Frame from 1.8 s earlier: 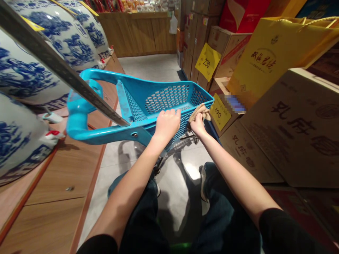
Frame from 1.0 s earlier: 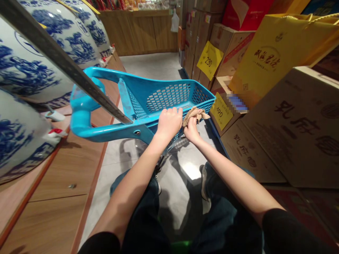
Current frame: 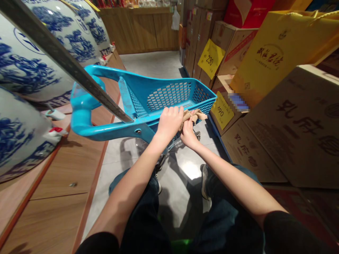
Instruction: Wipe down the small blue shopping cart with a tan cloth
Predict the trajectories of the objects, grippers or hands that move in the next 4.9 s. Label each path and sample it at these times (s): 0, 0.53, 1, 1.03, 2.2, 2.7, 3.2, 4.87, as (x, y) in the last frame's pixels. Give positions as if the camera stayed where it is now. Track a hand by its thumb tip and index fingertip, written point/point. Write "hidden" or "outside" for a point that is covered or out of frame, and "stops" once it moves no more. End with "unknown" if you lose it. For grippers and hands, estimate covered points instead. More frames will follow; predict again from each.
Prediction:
tan cloth: (193, 115) (194, 115) (192, 119) (191, 118) (195, 116) (202, 114) (195, 116) (205, 111)
right hand: (183, 133)/(183, 115) (183, 134)/(184, 114) (182, 133)/(184, 115) (182, 133)/(185, 115) (186, 127)/(196, 113) (190, 121)/(201, 109) (185, 126)/(195, 111) (200, 113)/(199, 108)

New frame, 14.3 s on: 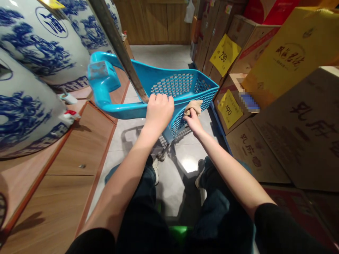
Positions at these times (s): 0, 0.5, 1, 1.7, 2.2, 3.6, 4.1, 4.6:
left hand: (169, 103)/(171, 104) (171, 100)/(172, 100) (171, 100)/(173, 98) (171, 99)/(173, 99) (172, 100)/(174, 98) (172, 101)/(173, 100) (172, 100)/(172, 100) (176, 100)/(173, 100)

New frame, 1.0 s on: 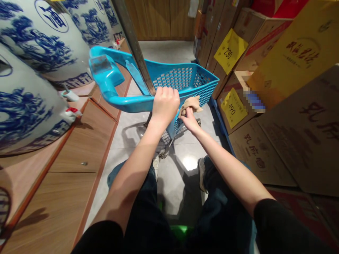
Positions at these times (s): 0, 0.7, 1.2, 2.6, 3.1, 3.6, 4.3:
right hand: (178, 120)/(177, 109) (173, 126)/(169, 113) (174, 120)/(174, 107) unknown

